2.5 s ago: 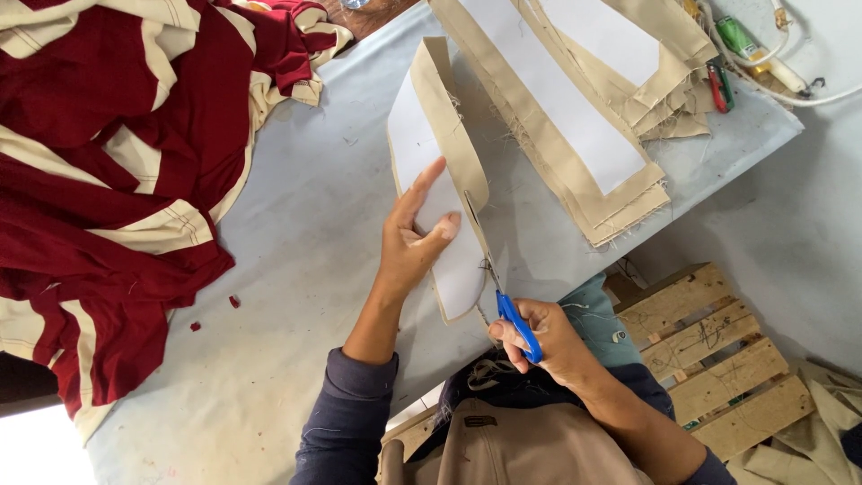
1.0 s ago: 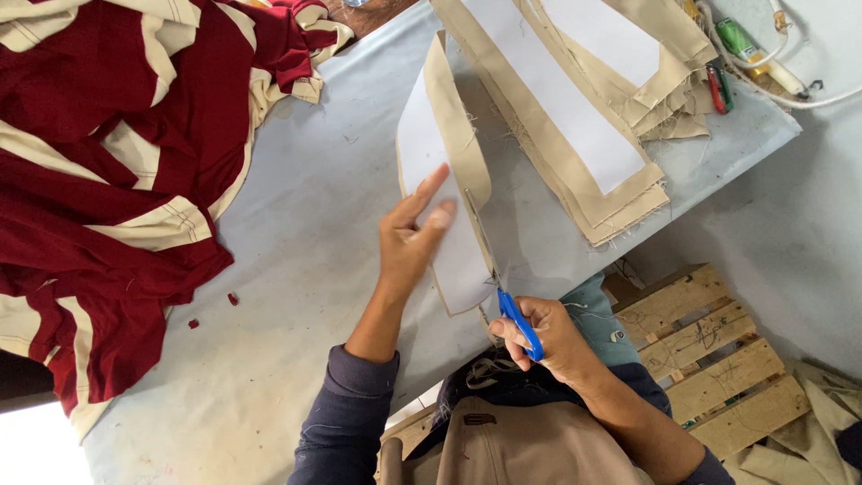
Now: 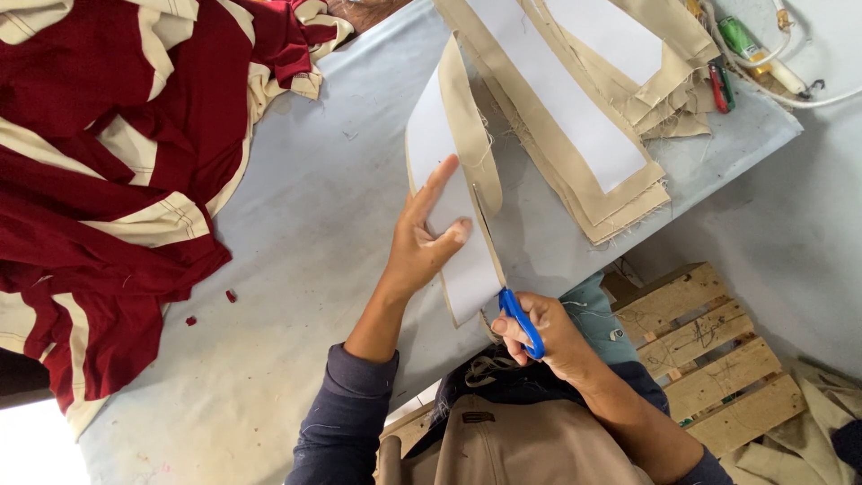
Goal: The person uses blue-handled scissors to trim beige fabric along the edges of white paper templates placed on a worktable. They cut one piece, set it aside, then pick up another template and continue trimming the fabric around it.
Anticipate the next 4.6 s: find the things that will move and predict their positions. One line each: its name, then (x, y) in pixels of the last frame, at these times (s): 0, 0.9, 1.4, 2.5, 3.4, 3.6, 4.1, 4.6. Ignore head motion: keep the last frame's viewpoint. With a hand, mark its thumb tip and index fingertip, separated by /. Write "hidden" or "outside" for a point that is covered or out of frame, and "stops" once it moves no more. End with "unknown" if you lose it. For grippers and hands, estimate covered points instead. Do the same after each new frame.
blue-handled scissors: (505, 290) (513, 302) (514, 300) (510, 297) (520, 307) (521, 307) (518, 303) (523, 313)
beige fabric strip with white template: (444, 159) (450, 170) (452, 174) (451, 196) (455, 203) stops
left hand: (465, 225)/(450, 157) (465, 218)/(461, 175) (461, 211)/(439, 151) (458, 215)/(447, 156) (474, 218)/(441, 148) (471, 222)/(437, 151) (470, 220)/(436, 150) (465, 209)/(451, 156)

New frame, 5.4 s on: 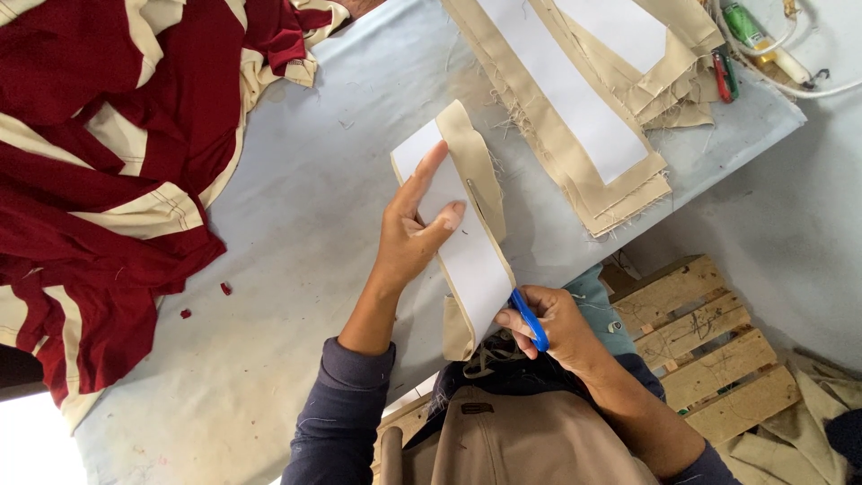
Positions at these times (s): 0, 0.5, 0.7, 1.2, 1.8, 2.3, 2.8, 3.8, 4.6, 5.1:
blue-handled scissors: (516, 294) (522, 305) (523, 305) (520, 300) (516, 298) (522, 308) (523, 307) (533, 318) (543, 336) (540, 333)
beige fabric strip with white template: (455, 209) (460, 227) (463, 230) (464, 230) (459, 232) (463, 237) (464, 240) (471, 249) (473, 259) (473, 259)
left hand: (457, 205)/(436, 141) (456, 201)/(441, 146) (458, 204)/(435, 140) (460, 205)/(436, 145) (445, 191)/(436, 151) (457, 205)/(423, 137) stops
right hand: (493, 318)/(513, 327) (493, 324)/(496, 319) (497, 323)/(494, 316) (494, 320)/(504, 323) (494, 323)/(508, 331) (497, 324)/(502, 320) (498, 322)/(504, 324) (510, 326)/(513, 324) (506, 324)/(500, 313) (509, 325)/(509, 320)

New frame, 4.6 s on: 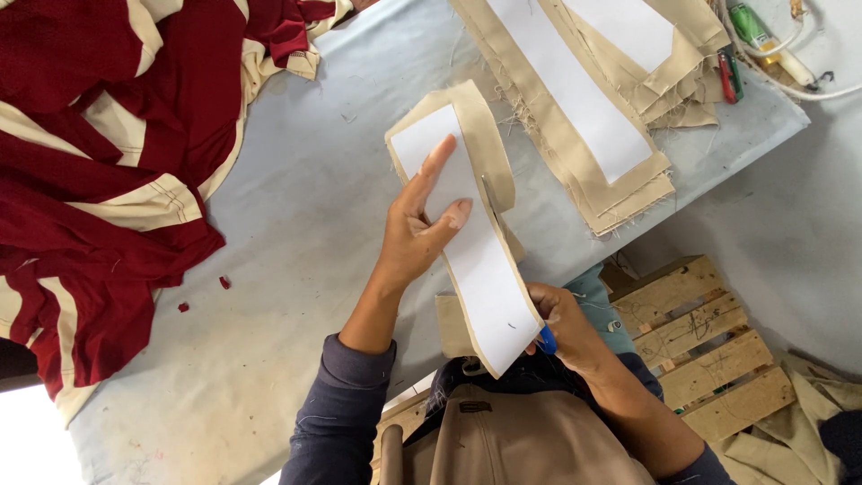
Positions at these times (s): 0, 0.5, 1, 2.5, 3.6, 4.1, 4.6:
blue-handled scissors: (545, 334) (543, 331) (511, 229) (532, 292) (530, 290) (533, 298) (534, 296)
beige fabric strip with white template: (478, 256) (478, 256) (499, 277) (496, 281) (494, 281) (495, 281) (499, 286)
left hand: (469, 205)/(448, 140) (464, 203)/(443, 139) (479, 211)/(461, 149) (480, 211)/(466, 154) (472, 202)/(466, 159) (472, 205)/(464, 164) (482, 210)/(478, 169)

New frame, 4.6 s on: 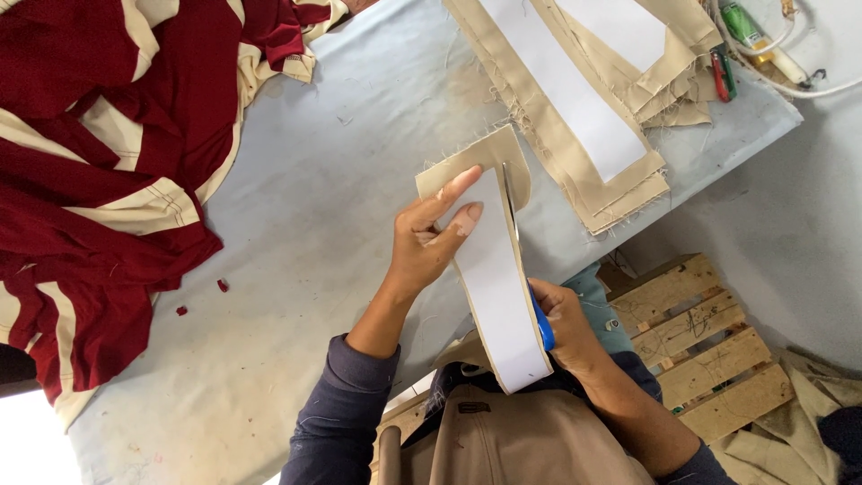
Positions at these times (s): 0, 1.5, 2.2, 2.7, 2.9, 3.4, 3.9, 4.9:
blue-handled scissors: (532, 295) (531, 279) (522, 266) (623, 215) (734, 197) (708, 171) (671, 159) (501, 173)
beige fabric strip with white template: (497, 286) (499, 288) (481, 280) (535, 267) (582, 255) (539, 232) (487, 177) (359, 185)
left hand: (479, 210)/(474, 169) (490, 221)/(488, 179) (448, 195)/(446, 156) (492, 232)/(457, 154) (537, 325)/(556, 289) (475, 397)/(516, 402) (474, 245)/(404, 159) (403, 168)/(410, 166)
right hand: (496, 315)/(501, 308) (505, 313)/(504, 298) (503, 304)/(496, 304) (552, 262)/(564, 260) (639, 188)/(644, 179) (612, 166)/(623, 197) (582, 160)/(592, 149) (456, 195)/(465, 201)

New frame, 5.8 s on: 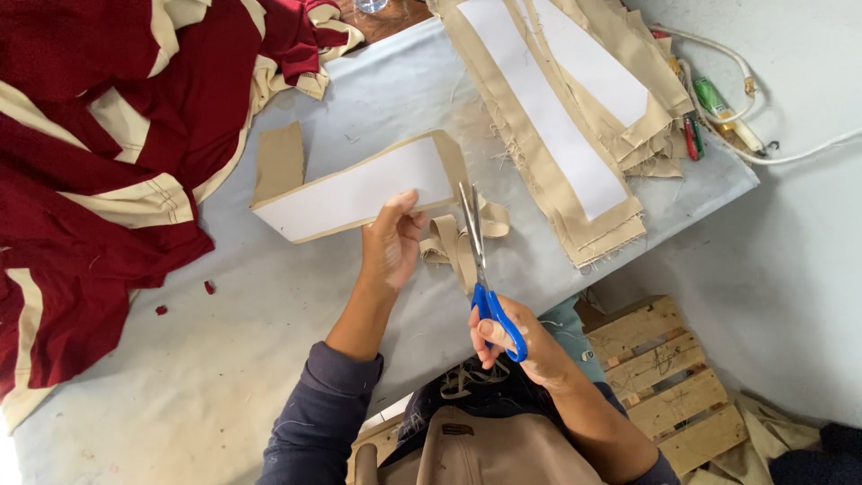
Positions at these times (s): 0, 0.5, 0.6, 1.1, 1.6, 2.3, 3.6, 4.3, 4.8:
beige fabric strip with white template: (353, 194) (346, 197) (346, 198) (350, 201) (351, 205) (353, 206) (366, 213) stops
left hand: (410, 195)/(408, 196) (394, 188)/(414, 173) (412, 196)/(419, 182) (436, 197)/(422, 178) (439, 204)/(425, 186) (435, 209)/(421, 192) (462, 220)/(440, 191) (458, 215)/(437, 185) (465, 219)/(442, 186)
right hand: (474, 323)/(469, 326) (472, 334)/(471, 335) (471, 335)/(470, 336) (476, 325)/(475, 328) (472, 317)/(473, 322) (473, 315)/(480, 325) stops

